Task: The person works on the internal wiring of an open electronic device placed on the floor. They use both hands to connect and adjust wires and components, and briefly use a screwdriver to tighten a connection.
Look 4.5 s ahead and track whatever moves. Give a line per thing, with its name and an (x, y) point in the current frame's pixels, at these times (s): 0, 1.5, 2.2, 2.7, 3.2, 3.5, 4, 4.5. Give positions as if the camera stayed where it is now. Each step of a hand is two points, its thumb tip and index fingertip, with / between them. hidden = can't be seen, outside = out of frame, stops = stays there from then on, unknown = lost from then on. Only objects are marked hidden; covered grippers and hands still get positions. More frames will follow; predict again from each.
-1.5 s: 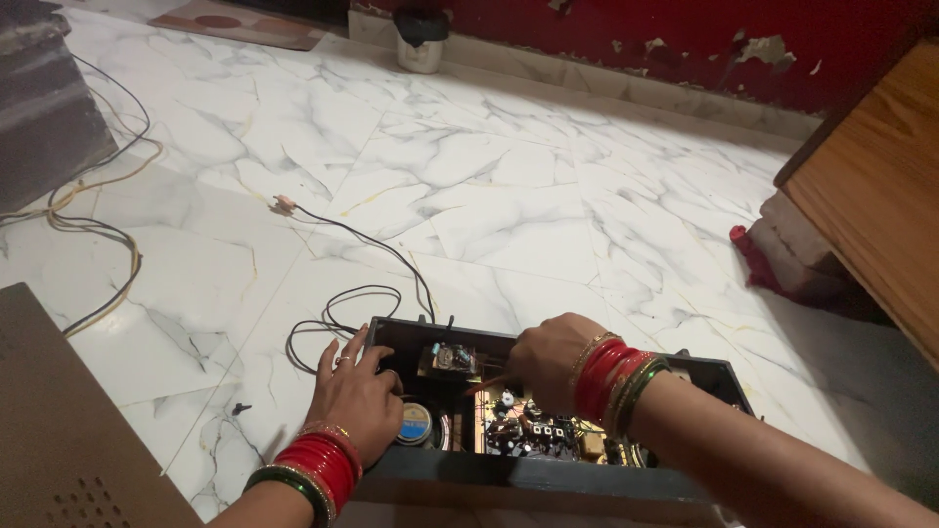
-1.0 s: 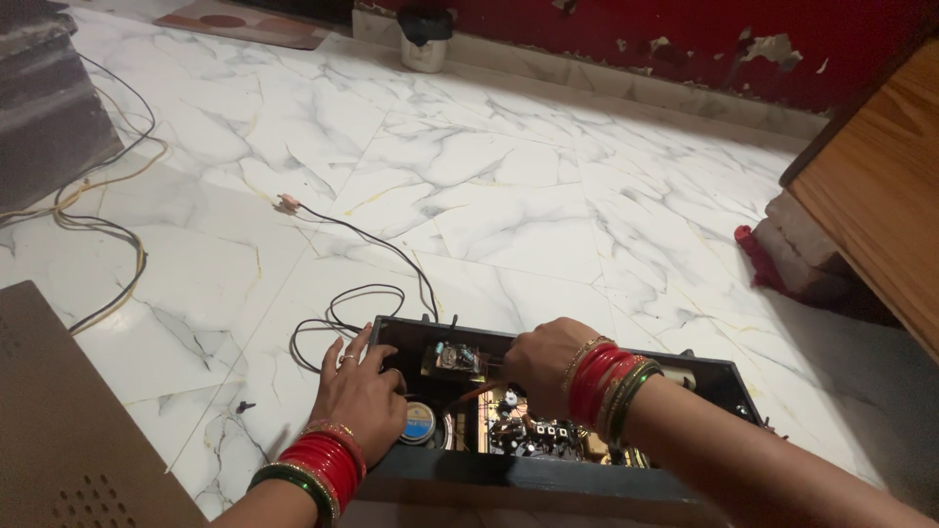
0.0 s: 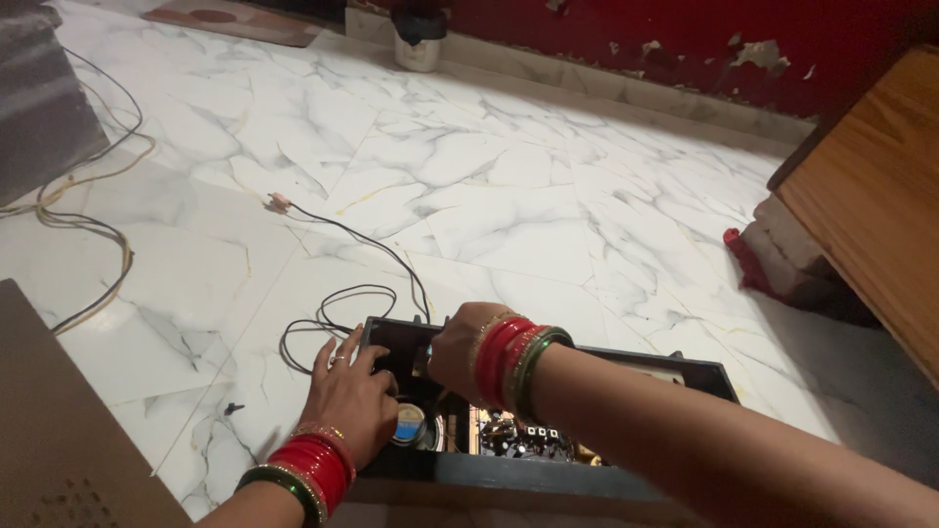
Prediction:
green-handled screwdriver: (443, 396) (457, 386) (459, 381) (456, 386) (452, 392) (457, 385) (586, 372) (695, 387)
right hand: (479, 387)/(488, 376) (454, 363)/(463, 354) (482, 376)/(496, 364) (479, 373)/(490, 369) (492, 386)/(485, 373) (487, 394)/(503, 372) (612, 371)/(621, 375) (711, 431)/(702, 390)

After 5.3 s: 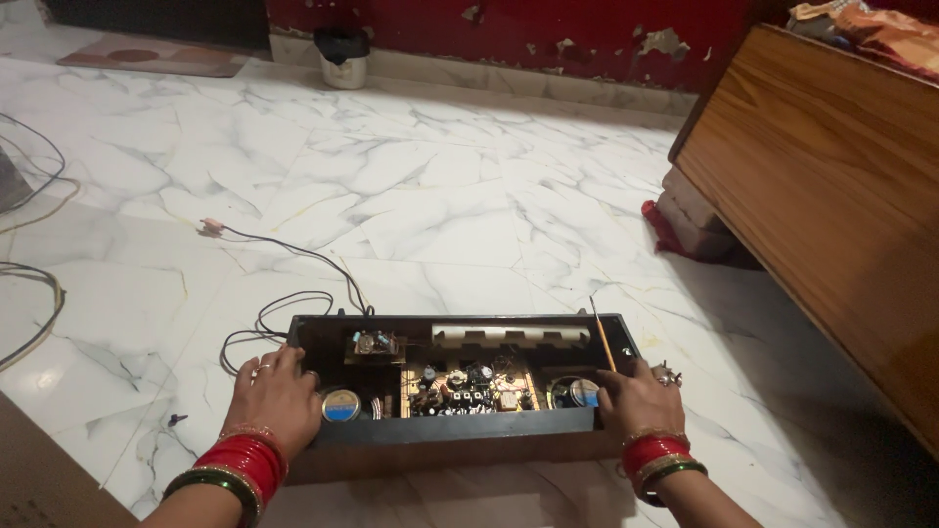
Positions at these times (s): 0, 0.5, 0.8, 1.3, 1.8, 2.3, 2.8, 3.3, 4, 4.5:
left hand: (313, 394)/(305, 382) (302, 387)/(304, 374) (329, 392)/(336, 381) (335, 406)/(356, 388) (336, 408)/(350, 390) (336, 409)/(346, 387) (332, 409)/(347, 386) (334, 385)/(332, 377) (319, 378)/(323, 376) (319, 377)/(323, 373)
right hand: (600, 396)/(603, 377) (492, 395)/(485, 362) (452, 386)/(446, 370) (439, 386)/(440, 379) (440, 389)/(442, 380) (362, 378)/(365, 384) (369, 384)/(368, 379) (378, 395)/(381, 388) stops

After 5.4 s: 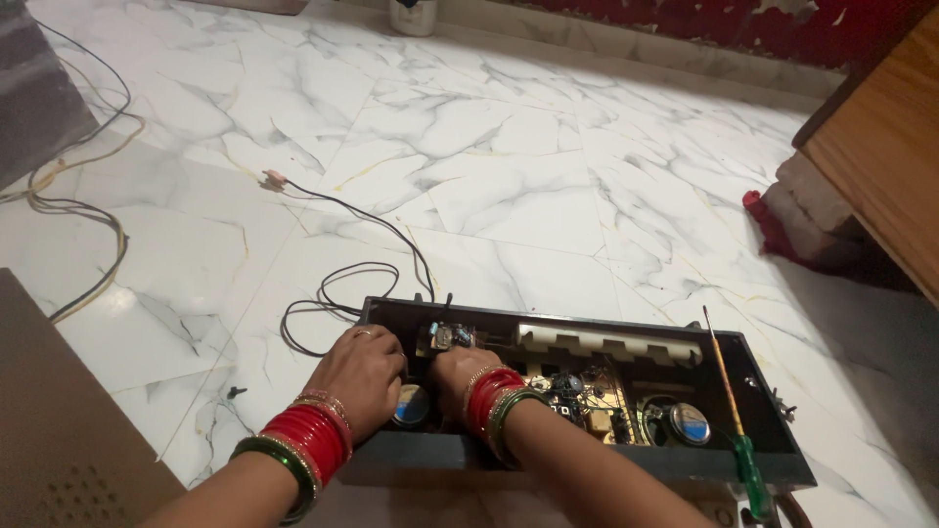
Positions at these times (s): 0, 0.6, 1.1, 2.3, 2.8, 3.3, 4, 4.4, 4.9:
black power cord with plug: (362, 265) (362, 265) (362, 265) (362, 265) (362, 265) (355, 266) (353, 260) (377, 218) (361, 105)
left hand: (393, 375)/(396, 372) (374, 369)/(375, 347) (364, 383)/(371, 338) (252, 389)/(240, 390) (298, 383)/(283, 383) (307, 373)/(304, 331) (312, 278)/(303, 268) (312, 182)/(333, 165) (433, 188)/(393, 102)
right hand: (446, 405)/(447, 395) (500, 423)/(492, 416) (509, 423)/(516, 429) (503, 427)/(521, 444) (507, 437)/(514, 432) (502, 422)/(538, 462) (506, 425)/(534, 465) (499, 426)/(524, 447) (502, 418)/(523, 435)

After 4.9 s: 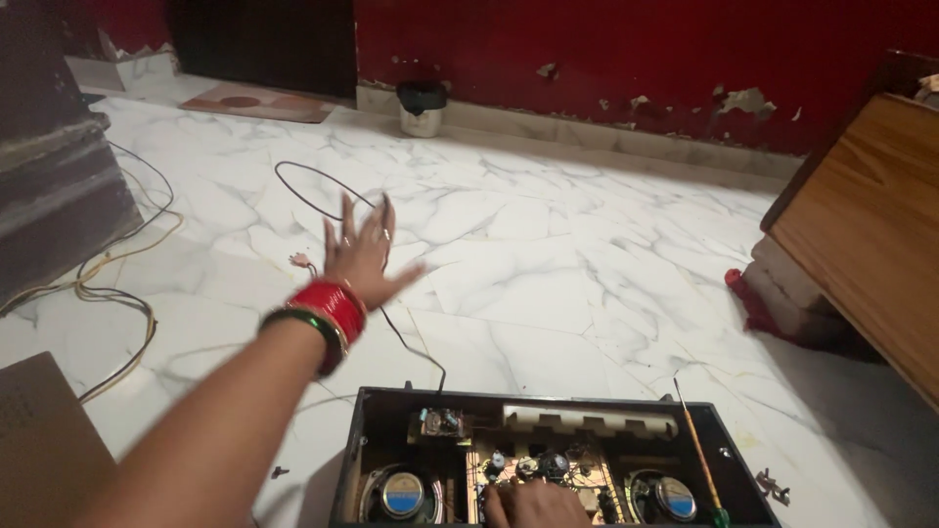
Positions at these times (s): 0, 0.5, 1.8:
black power cord with plug: (352, 220) (414, 348) (414, 348)
left hand: (421, 273)/(386, 202) (446, 381)/(424, 388) (418, 375)/(408, 379)

